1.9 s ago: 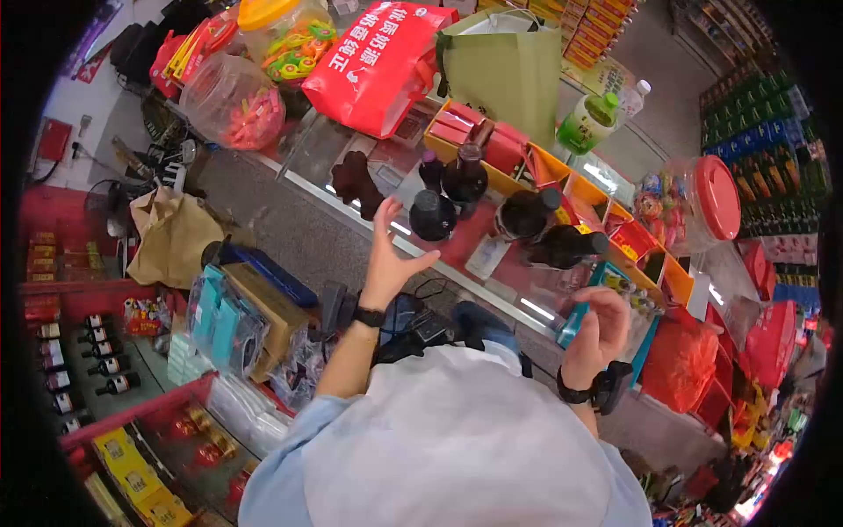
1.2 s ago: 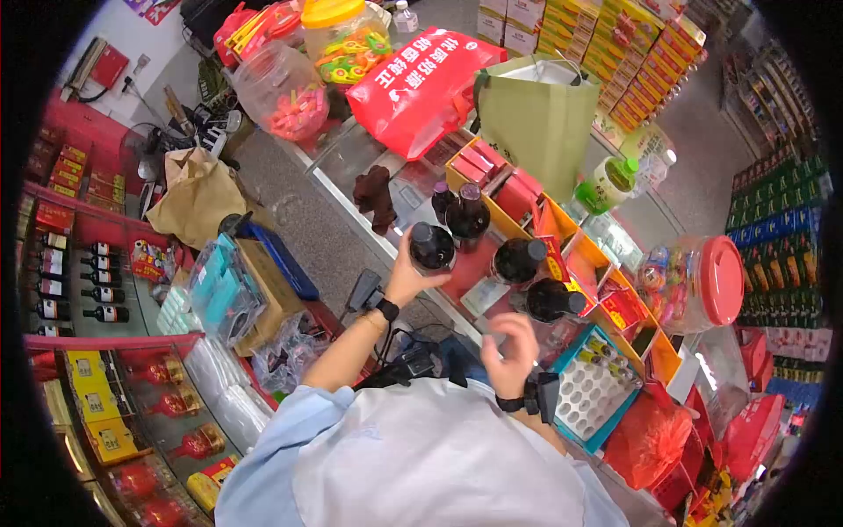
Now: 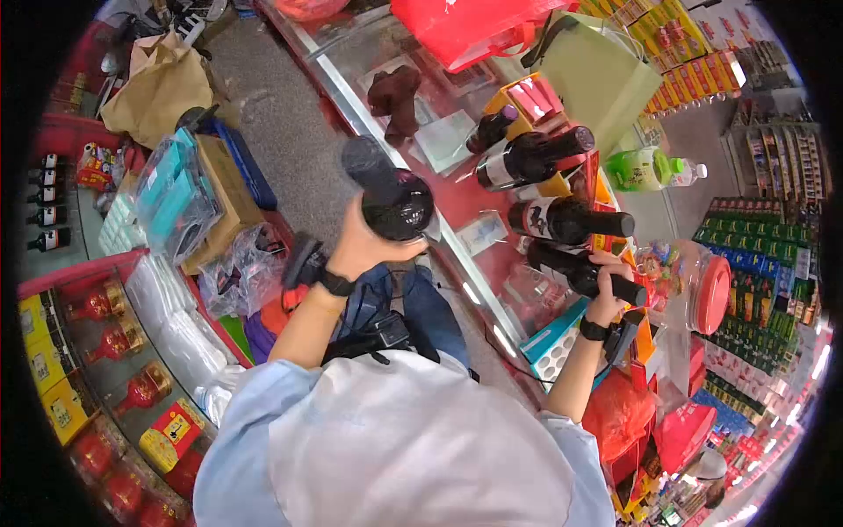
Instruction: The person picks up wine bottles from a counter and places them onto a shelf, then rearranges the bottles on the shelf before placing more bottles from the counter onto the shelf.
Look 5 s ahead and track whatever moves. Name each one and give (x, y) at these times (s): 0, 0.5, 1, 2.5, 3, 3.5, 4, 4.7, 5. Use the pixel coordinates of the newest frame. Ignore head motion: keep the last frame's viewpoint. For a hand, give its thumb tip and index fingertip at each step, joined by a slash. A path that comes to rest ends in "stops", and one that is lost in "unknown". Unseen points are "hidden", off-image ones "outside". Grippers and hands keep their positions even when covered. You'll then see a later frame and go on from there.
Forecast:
dark wine bottle with bull label: (394, 202) (181, 269) (120, 263) (48, 192) (43, 237) (48, 258) (48, 265) (51, 274) (51, 273)
dark wine bottle with bull label: (580, 270) (536, 327) (320, 182) (147, 44) (121, 60) (124, 58) (119, 61) stops
left hand: (423, 249)/(408, 189) (218, 297)/(190, 232) (138, 273)/(122, 234) (52, 177)/(45, 192) (45, 223)/(41, 242) (47, 246)/(47, 264) (47, 254)/(46, 269) (50, 263)/(49, 277) (50, 262)/(49, 276)
right hand: (602, 269)/(603, 271) (578, 342)/(579, 335) (259, 133)/(259, 134) (118, 35)/(122, 33) (97, 52)/(101, 48) (101, 52)/(104, 50) (95, 58)/(99, 57) stops

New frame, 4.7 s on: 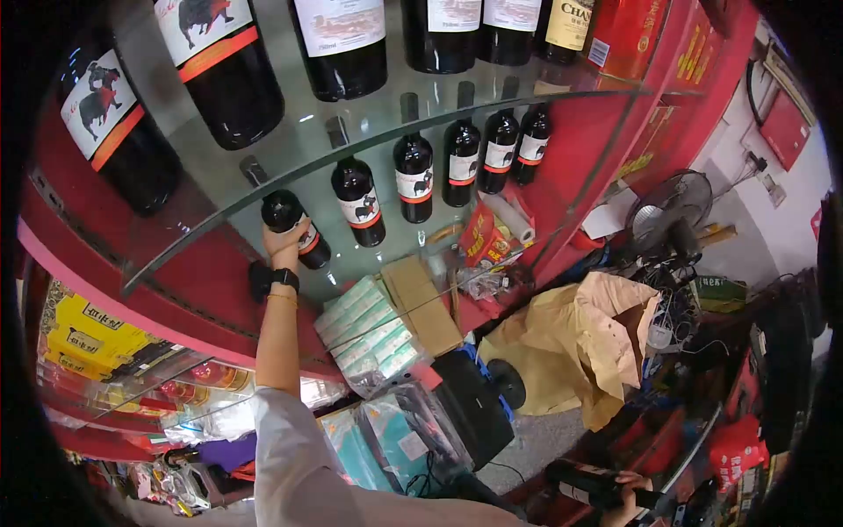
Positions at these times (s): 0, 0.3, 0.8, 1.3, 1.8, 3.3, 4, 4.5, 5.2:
dark wine bottle with bull label: (590, 484) (588, 482) (587, 480) (568, 453) (412, 424) (271, 280) (271, 283) (269, 302) (264, 295)
left hand: (307, 219)/(286, 208) (310, 220)/(290, 207) (307, 221)/(267, 212) (521, 467)/(520, 417) (450, 418)/(398, 378) (312, 293)/(261, 290) (308, 275)/(262, 300) (346, 334)/(277, 342) outside/(337, 521)
right hand: (627, 489)/(628, 484) (626, 487)/(625, 482) (618, 482)/(619, 481) (573, 434)/(579, 433) (391, 418)/(410, 382) (619, 460)/(604, 458) (607, 475)/(594, 471) (487, 412)/(476, 401) (294, 319)/(273, 270)

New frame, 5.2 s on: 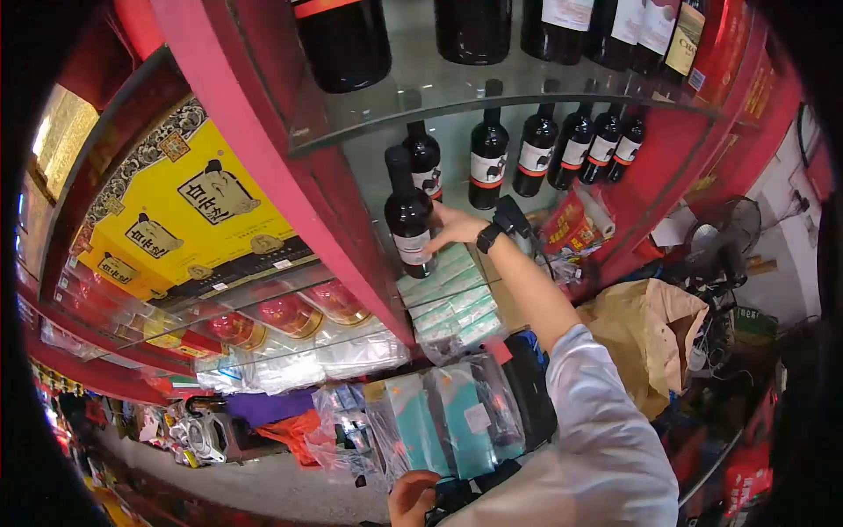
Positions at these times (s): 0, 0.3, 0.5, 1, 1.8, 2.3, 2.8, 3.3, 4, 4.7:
dark wine bottle with bull label: (423, 158) (423, 158) (423, 158) (423, 158) (423, 158) (423, 158) (423, 158) (420, 164) (409, 169) (410, 172)
left hand: (428, 493)/(429, 480) (415, 482)/(415, 468) (405, 479)/(406, 465) (397, 471)/(397, 457) (393, 470)/(393, 457) (402, 469)/(400, 456) (408, 461)/(407, 448) (399, 461)/(398, 450) (402, 454)/(401, 444) (411, 452)/(409, 439)
right hand: (426, 255)/(405, 206) (419, 254)/(411, 207) (410, 257)/(422, 210) (414, 256)/(434, 194) (389, 255)/(426, 210) (395, 260)/(421, 218) (413, 246)/(442, 212) (412, 201)/(433, 171) (408, 207)/(427, 177) (406, 211)/(428, 177)

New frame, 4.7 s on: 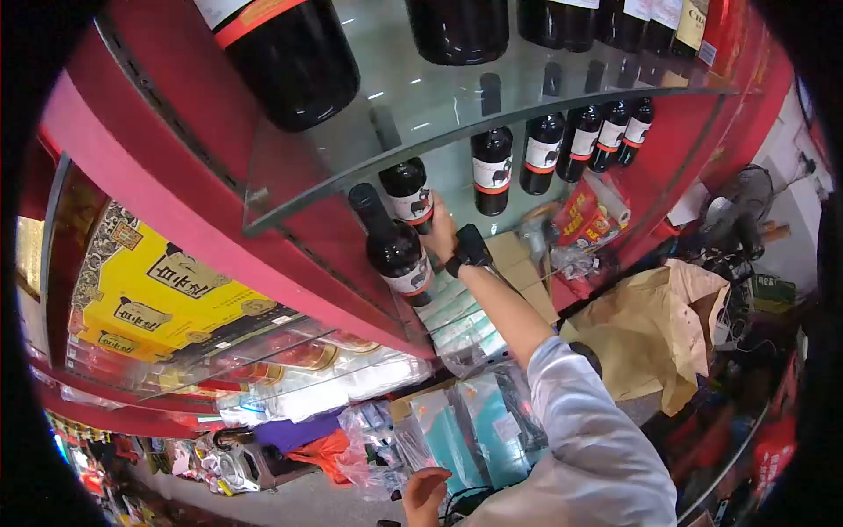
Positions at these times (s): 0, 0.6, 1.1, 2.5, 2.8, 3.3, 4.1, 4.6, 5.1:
left hand: (442, 485)/(439, 473) (442, 486)/(441, 478) (449, 483)/(446, 470) (466, 476)/(461, 463) (464, 481)/(460, 469) (460, 489)/(456, 478) (457, 488)/(453, 479) (448, 491)/(443, 480) (444, 488)/(440, 478)
right hand: (409, 231)/(427, 190) (418, 231)/(436, 190) (478, 213)/(507, 193) (474, 210)/(500, 178) (481, 213)/(513, 186) (411, 303)/(420, 248) (401, 307)/(411, 253) (423, 254)/(450, 209) (412, 230)/(431, 192)

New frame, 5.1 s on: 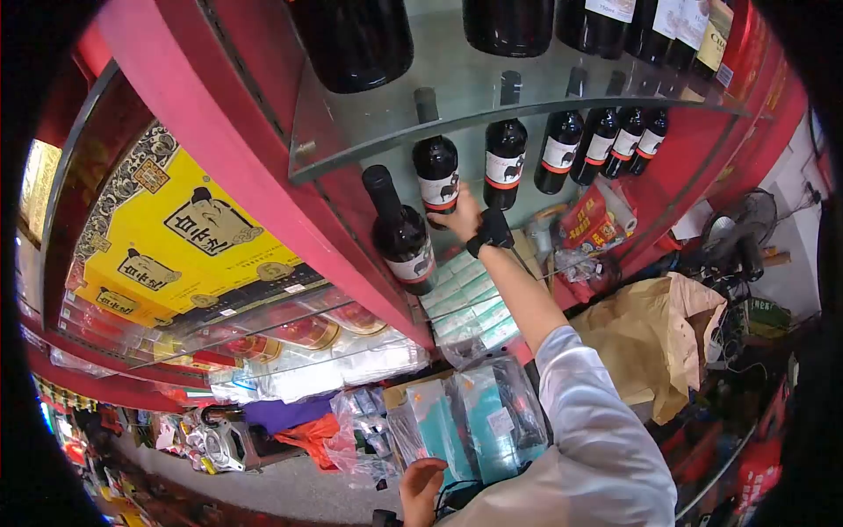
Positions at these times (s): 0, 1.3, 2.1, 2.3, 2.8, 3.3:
left hand: (441, 475)/(438, 465) (440, 476)/(438, 464) (438, 468)/(438, 459) (442, 467)/(440, 459) (466, 463)/(468, 456) (499, 459)/(497, 450)
right hand: (428, 215)/(450, 180) (500, 189)/(533, 169) (483, 191)/(512, 162) (492, 195)/(532, 167) (558, 184)/(586, 161) (544, 175)/(567, 150)

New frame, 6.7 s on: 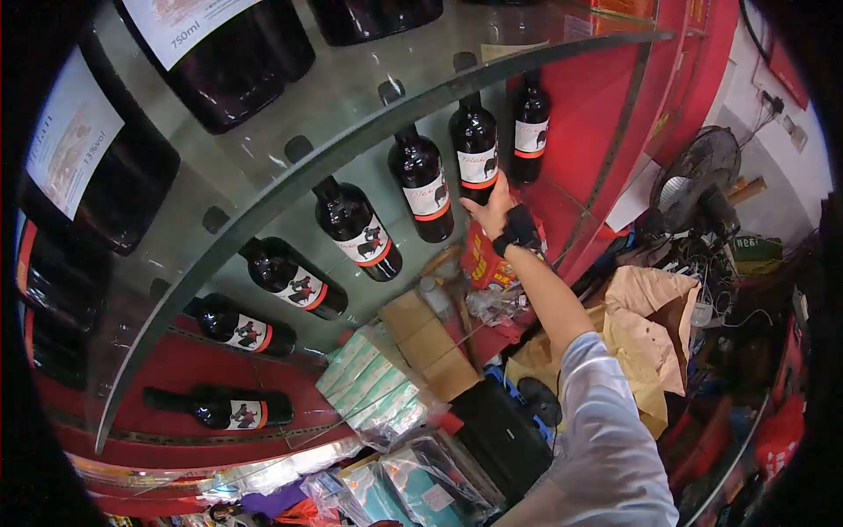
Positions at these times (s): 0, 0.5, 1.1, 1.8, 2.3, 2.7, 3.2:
dark wine bottle with bull label: (476, 146) (483, 144) (481, 148) (497, 163) stops
right hand: (464, 201)/(493, 166) (470, 197)/(499, 164) (471, 203)/(508, 168) outside unknown

